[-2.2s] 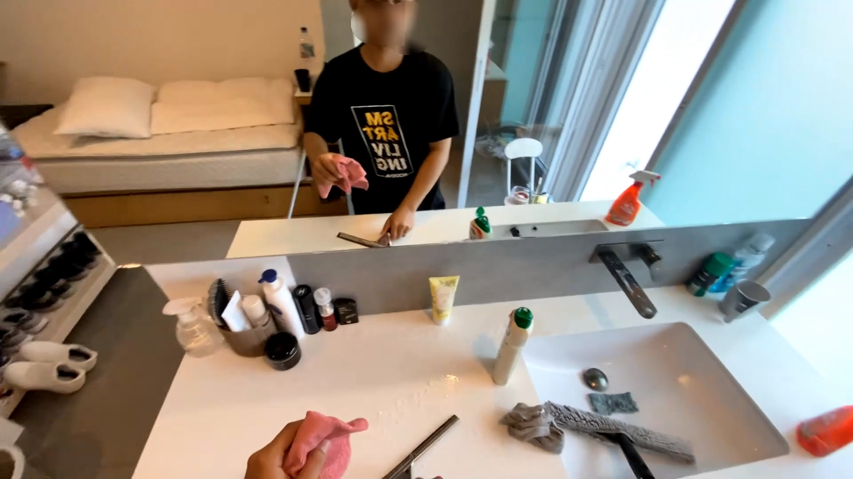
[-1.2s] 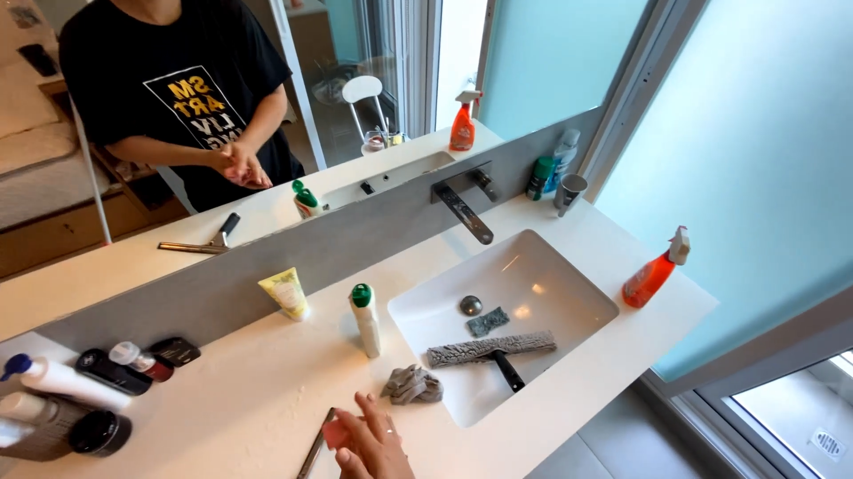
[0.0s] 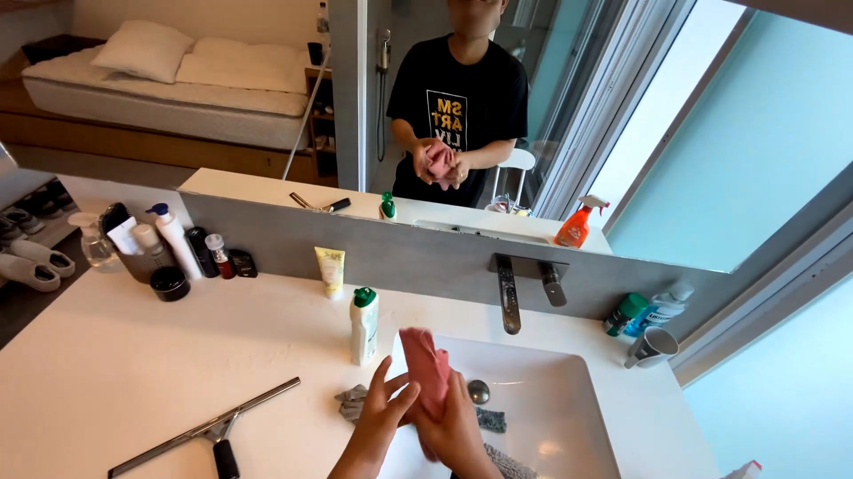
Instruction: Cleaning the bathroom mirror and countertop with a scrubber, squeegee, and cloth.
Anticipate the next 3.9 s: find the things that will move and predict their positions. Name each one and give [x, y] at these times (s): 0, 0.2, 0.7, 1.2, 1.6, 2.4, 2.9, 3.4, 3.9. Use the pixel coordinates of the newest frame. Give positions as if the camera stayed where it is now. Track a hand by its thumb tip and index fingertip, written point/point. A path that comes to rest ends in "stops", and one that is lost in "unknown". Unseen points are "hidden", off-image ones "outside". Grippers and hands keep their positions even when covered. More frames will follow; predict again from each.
pink cloth: [426, 370] [388, 396] [253, 475] outside outside outside outside outside outside
left hand: [409, 378]/[398, 356] [395, 371]/[401, 354] [217, 426]/[253, 419] outside outside outside outside outside outside
right hand: [410, 409]/[425, 371] [397, 411]/[398, 385] [318, 422]/[315, 419] outside outside outside outside outside outside

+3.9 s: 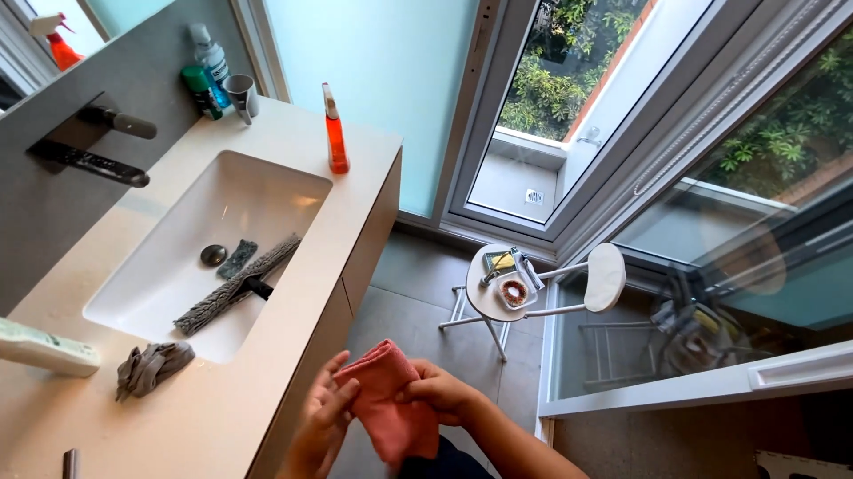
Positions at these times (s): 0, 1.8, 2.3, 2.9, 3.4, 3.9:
gray cloth: [152, 367] [152, 367] [152, 367] [165, 323] [162, 209] [170, 61]
left hand: [351, 383]/[348, 353] [364, 268]/[364, 268] [194, 371]/[168, 367] [147, 324]/[163, 330] [108, 255]/[134, 246] [135, 258]/[148, 260]

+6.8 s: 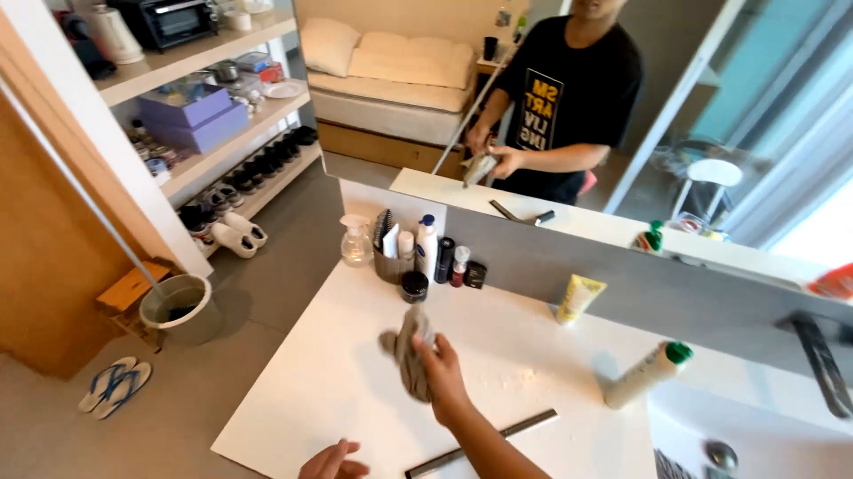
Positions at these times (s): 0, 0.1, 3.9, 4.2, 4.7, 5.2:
gray cloth: [412, 351] [399, 434] outside outside outside outside
left hand: [353, 467]/[348, 439] [370, 412]/[391, 426] outside/[582, 449] [602, 436]/[592, 443] [610, 408]/[688, 472] [622, 472]/[616, 468]
right hand: [419, 337]/[417, 338] [411, 403]/[412, 405] outside outside outside outside

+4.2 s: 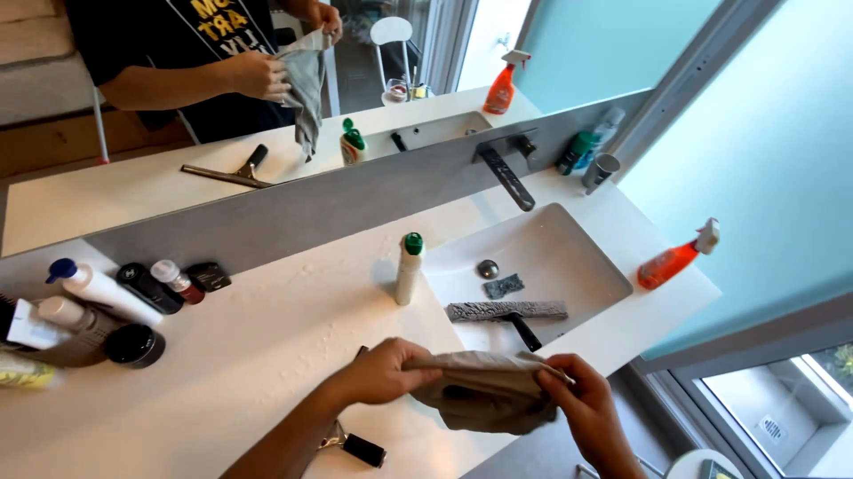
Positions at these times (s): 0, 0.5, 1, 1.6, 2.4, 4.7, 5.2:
gray cloth: [486, 390] [513, 357] [534, 372] [488, 351] [237, 335] [411, 159] [494, 146]
left hand: [439, 377]/[435, 385] [432, 347]/[502, 347] [465, 368]/[460, 368] [428, 350]/[410, 368] [168, 321]/[205, 302] [403, 143]/[396, 139] [486, 126]/[474, 127]
right hand: [542, 373]/[538, 372] [583, 372]/[553, 348] [600, 345]/[590, 354] [533, 291]/[531, 288] [249, 308]/[236, 304] unknown

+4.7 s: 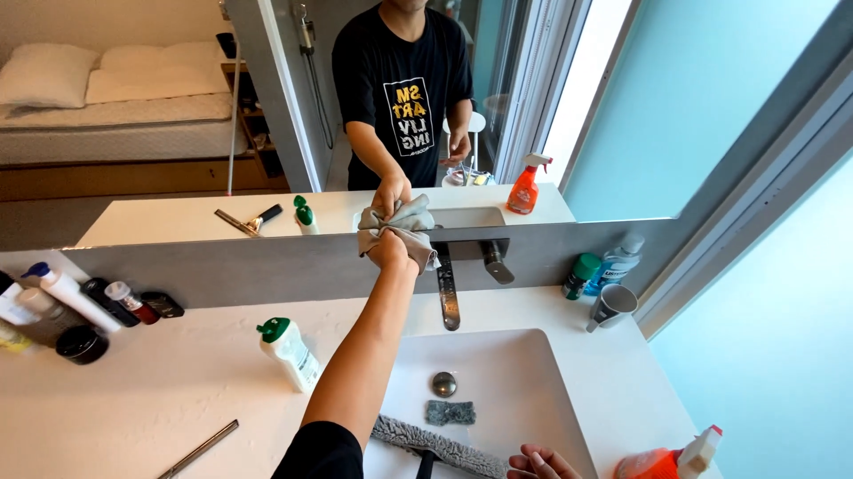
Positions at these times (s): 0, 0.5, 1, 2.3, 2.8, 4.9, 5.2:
gray cloth: [396, 241] [510, 242] [597, 343] outside outside hidden hidden
metal squeegee with black handle: [197, 451] [197, 451] [197, 451] [197, 451] [197, 451] hidden outside
white bottle with green cap: [292, 354] [292, 354] [292, 354] [292, 354] [292, 354] [501, 354] [502, 355]
left hand: [386, 224]/[385, 217] [500, 218]/[492, 216] [594, 330]/[612, 327] outside outside unknown

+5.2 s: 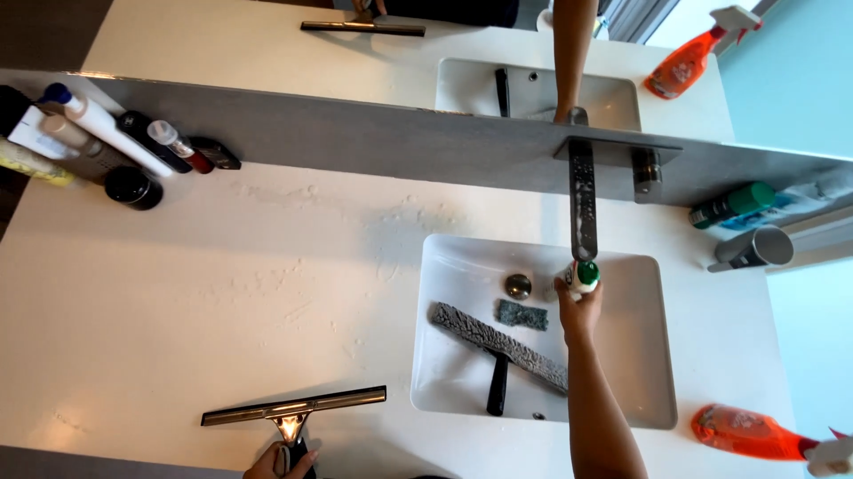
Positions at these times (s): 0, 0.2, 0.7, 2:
gray cloth: hidden hidden [232, 408] [74, 390]
metal squeegee with black handle: [292, 414] [277, 409] [233, 357] [102, 317]
gray fluffy scrubber with black handle: [503, 347] [503, 347] hidden [290, 208]
white bottle with green cap: [578, 278] [531, 284] stops
left hand: [312, 452]/[293, 445] [299, 441]/[286, 448] [253, 394]/[246, 398] [101, 359]/[91, 369]
right hand: [556, 281]/[584, 272] [517, 348]/[556, 333] unknown

